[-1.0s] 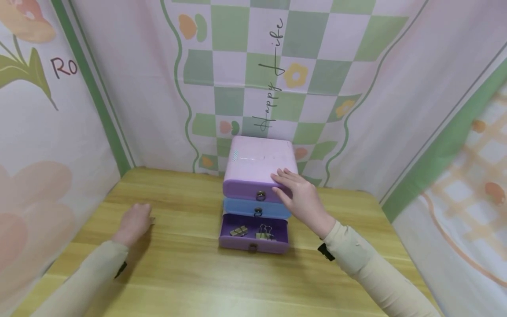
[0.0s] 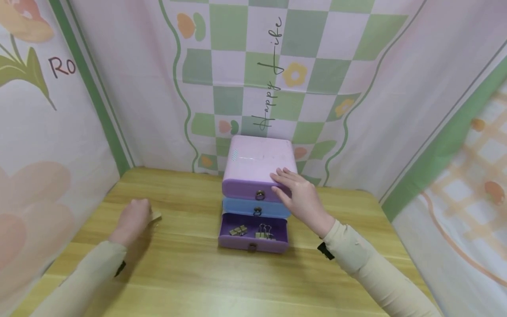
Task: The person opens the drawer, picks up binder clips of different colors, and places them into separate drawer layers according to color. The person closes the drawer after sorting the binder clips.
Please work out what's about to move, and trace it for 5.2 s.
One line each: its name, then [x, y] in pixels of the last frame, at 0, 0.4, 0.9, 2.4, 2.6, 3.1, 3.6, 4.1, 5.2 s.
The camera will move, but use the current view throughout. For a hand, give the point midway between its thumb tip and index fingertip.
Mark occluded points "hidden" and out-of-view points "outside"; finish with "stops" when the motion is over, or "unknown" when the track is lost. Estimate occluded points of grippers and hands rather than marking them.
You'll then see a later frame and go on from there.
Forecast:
yellow binder clip: [155, 217] [167, 212] [183, 211] [232, 218] [235, 219] [236, 223] [237, 226] [237, 226] hidden
left hand: [157, 214] [168, 212] [185, 210] [238, 213] [241, 214] [243, 218] [243, 217] [242, 217] [263, 241]

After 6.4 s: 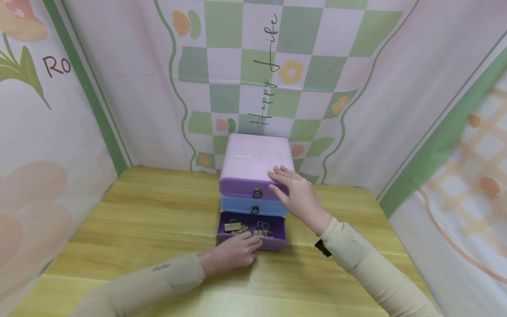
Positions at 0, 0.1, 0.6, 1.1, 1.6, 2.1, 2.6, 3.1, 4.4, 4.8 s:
left hand: [263, 249] [263, 249] [263, 248] [265, 247] [264, 244] [264, 240] [264, 234] [265, 230] [268, 233] [269, 233]

